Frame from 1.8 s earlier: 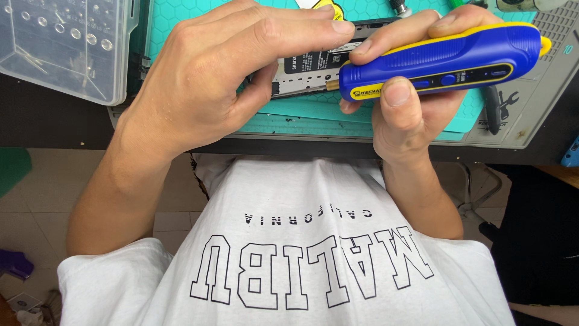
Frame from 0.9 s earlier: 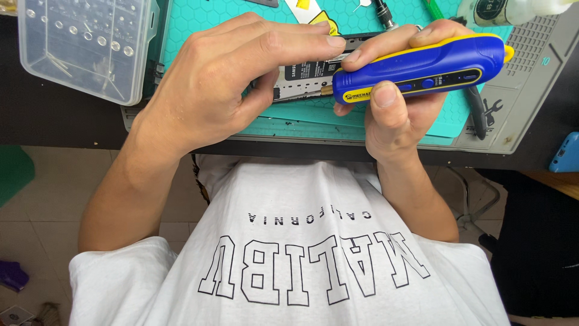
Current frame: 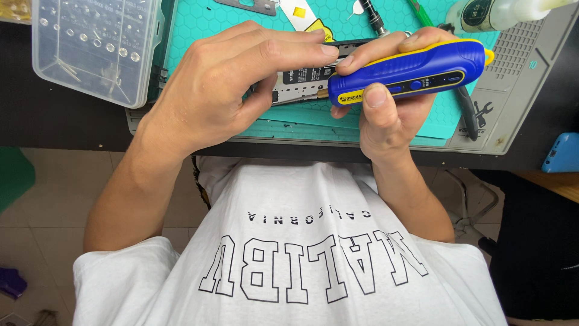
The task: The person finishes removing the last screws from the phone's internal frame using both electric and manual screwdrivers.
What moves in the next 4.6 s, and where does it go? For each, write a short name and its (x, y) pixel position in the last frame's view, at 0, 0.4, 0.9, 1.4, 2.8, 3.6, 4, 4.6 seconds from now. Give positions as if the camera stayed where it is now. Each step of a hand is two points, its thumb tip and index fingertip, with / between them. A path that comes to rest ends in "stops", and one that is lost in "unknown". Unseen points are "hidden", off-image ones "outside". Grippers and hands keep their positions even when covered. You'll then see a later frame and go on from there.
blue and yellow electric rotary tool: (405, 73) (409, 73) (411, 73) (412, 73) (458, 75) (493, 104) (499, 104) (503, 103)
opened Samsung phone: (303, 76) (304, 75) (303, 78) (303, 80) (306, 78) (326, 75) stops
left hand: (266, 67)/(327, 54) (264, 66)/(328, 61) (263, 68)/(327, 62) (263, 70)/(325, 65) (264, 68)/(322, 75) (299, 62)/(349, 82) stops
right hand: (374, 87)/(406, 49) (377, 85)/(407, 51) (378, 85)/(410, 49) (380, 84)/(410, 48) (438, 80)/(459, 47) (466, 103)/(505, 77) (476, 101)/(506, 75) (479, 100)/(508, 76)

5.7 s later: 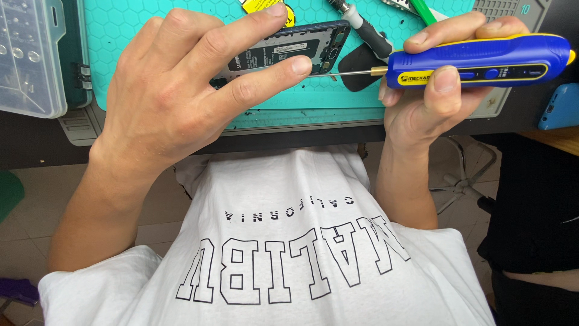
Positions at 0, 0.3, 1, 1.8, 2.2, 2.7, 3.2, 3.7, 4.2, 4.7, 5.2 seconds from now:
blue and yellow electric rotary tool: (476, 64) (474, 65) (472, 64) (469, 64) (467, 65) (463, 66) (459, 65) (454, 66) (447, 69) (452, 65) (446, 66)
left hand: (243, 37)/(301, 58) (243, 40)/(303, 58) (249, 42)/(302, 59) (261, 45)/(303, 57) (266, 46)/(300, 57) (266, 46)/(301, 57) (266, 46)/(301, 57) (266, 45)/(300, 56) (263, 45)/(301, 57) (268, 47)/(301, 55) (269, 47)/(299, 56)
right hand: (449, 66)/(480, 29) (446, 67)/(479, 28) (441, 66)/(475, 30) (443, 64)/(472, 30) (440, 65)/(470, 32) (435, 66)/(465, 34) (435, 65)/(463, 32) (428, 69)/(454, 36) (418, 75)/(447, 39) (423, 69)/(451, 33) (417, 73)/(449, 32)

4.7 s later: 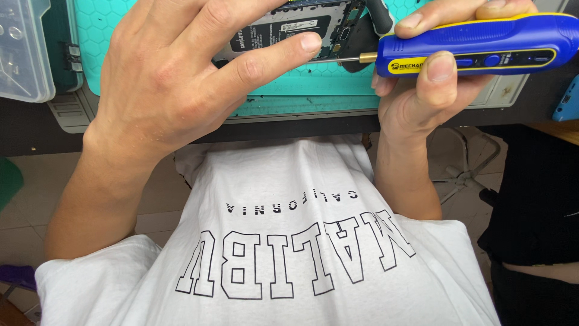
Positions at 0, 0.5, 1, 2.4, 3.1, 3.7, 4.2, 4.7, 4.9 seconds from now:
blue and yellow electric rotary tool: (476, 47) (470, 49) (466, 49) (456, 66) (458, 70) (517, 82) (484, 88) (479, 129) (412, 148)
opened Samsung phone: (280, 31) (279, 31) (279, 32) (281, 29) (258, 26) (260, 32) (261, 31) (252, 26) (240, 20)
left hand: (272, 26)/(309, 36) (272, 26)/(306, 36) (268, 24)/(305, 36) (273, 24)/(307, 34) (282, 64)/(256, 60) (252, 44)/(233, 58) (263, 80)/outside (219, 53)/outside (213, 60)/outside
right hand: (444, 52)/(476, 11) (437, 56)/(475, 9) (435, 57)/(471, 12) (424, 73)/(463, 28) (438, 78)/(467, 36) (506, 92)/(558, 46) (464, 93)/(504, 61) (449, 132)/(509, 107) (382, 161)/(432, 137)

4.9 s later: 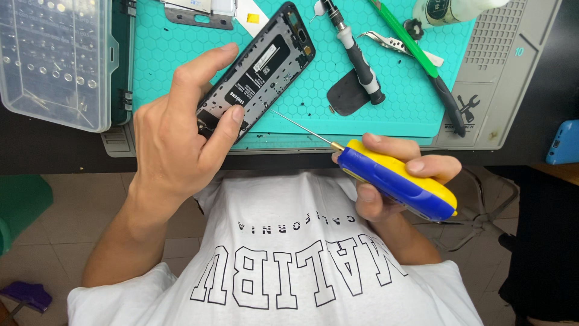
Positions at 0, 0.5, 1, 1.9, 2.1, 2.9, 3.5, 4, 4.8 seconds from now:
blue and yellow electric rotary tool: (395, 179) (387, 177) (383, 177) (376, 179) (376, 180) (371, 182) (370, 185) (367, 187) (365, 190)
left hand: (233, 105)/(223, 53) (233, 102)/(228, 61) (234, 104)/(229, 65) (233, 103)/(232, 67) stops
right hand: (369, 189)/(412, 170) (363, 185)/(401, 164) (359, 185)/(397, 163) (351, 185)/(391, 165) (350, 183)/(390, 165) (345, 188)/(386, 169) (346, 191)/(385, 171) (345, 194)/(381, 175) (341, 197)/(378, 181)

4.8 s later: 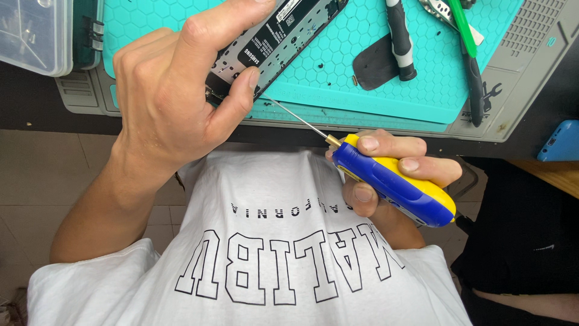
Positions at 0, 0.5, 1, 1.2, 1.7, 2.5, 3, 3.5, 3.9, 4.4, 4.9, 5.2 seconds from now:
blue and yellow electric rotary tool: (393, 180) (391, 181) (390, 182) (387, 182) (381, 185) (387, 181) (387, 182) (386, 182) (387, 182) (390, 181) stops
right hand: (363, 186)/(408, 171) (361, 191)/(407, 171) (361, 192)/(405, 171) (357, 193)/(401, 172) (351, 195)/(396, 172) (359, 195)/(402, 172) (355, 191)/(402, 170) (355, 192)/(401, 170) (356, 192)/(401, 169) (361, 188)/(405, 169) (364, 186)/(407, 165) (365, 189)/(407, 164)

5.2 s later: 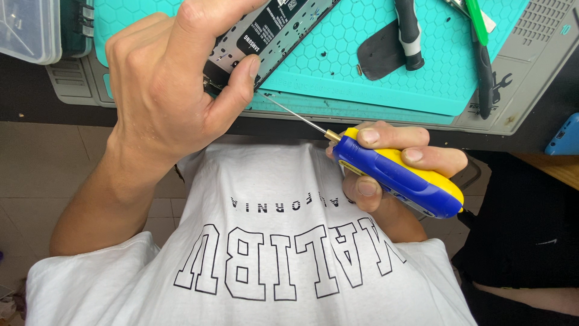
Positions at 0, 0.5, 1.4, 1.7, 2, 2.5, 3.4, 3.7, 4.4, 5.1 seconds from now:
blue and yellow electric rotary tool: (397, 174) (398, 172) (392, 175) (393, 174) (391, 176) (457, 144) outside outside (564, 118) outside
opened Samsung phone: (272, 18) (272, 19) (273, 18) (271, 18) (272, 19) (277, 15) (306, 13) (306, 13) (285, 28) (279, 71)
left hand: (248, 50)/(253, 1) (247, 48)/(253, 1) (248, 49)/outside (247, 49)/(253, 0) (248, 48)/(253, 1) (247, 43)/outside (260, 47)/(244, 81) (225, 11)/(191, 55) (264, 87)/outside outside
right hand: (368, 184)/(413, 159) (371, 180)/(416, 158) (365, 186)/(406, 161) (367, 184)/(409, 161) (363, 185)/(406, 161) (460, 161)/(471, 121) outside outside (547, 130)/outside (578, 173)/outside

